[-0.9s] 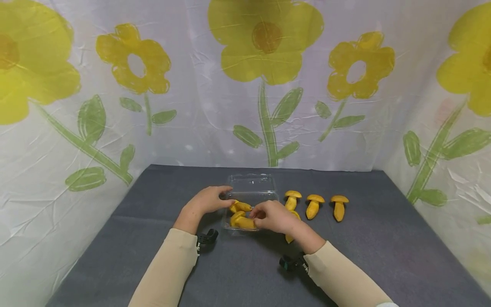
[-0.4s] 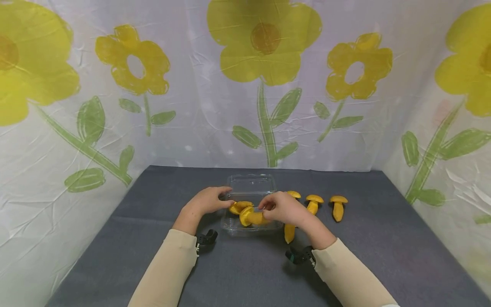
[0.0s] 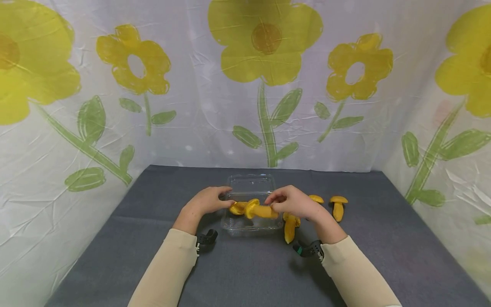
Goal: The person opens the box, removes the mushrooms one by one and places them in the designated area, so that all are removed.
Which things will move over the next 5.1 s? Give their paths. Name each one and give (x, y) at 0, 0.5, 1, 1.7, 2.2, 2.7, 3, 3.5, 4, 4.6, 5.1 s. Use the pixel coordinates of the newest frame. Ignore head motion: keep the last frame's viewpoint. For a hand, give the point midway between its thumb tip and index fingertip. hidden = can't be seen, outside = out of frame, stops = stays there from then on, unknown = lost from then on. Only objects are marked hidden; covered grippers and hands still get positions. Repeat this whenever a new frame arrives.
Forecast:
yellow toy mushroom: (260, 211) (263, 202) (270, 193) (283, 181) (287, 191) (298, 213) (306, 220) (311, 229) stops
right hand: (265, 206) (266, 200) (267, 187) (276, 179) (277, 182) (289, 202) (298, 211) (306, 220) (307, 219) (284, 197) (243, 214)

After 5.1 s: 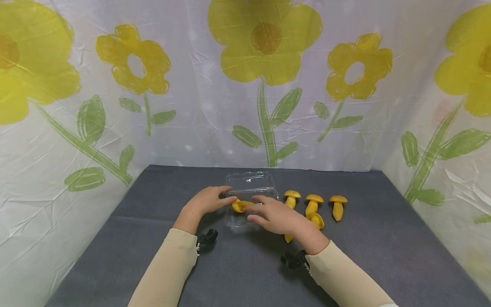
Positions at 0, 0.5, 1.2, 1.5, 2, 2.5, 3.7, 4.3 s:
yellow toy mushroom: (240, 206) (249, 207) (263, 202) (272, 201) (278, 195) (288, 190) (329, 206) (333, 219)
right hand: (243, 213) (249, 214) (261, 200) (271, 199) (275, 191) (281, 190) (317, 196) (327, 213)

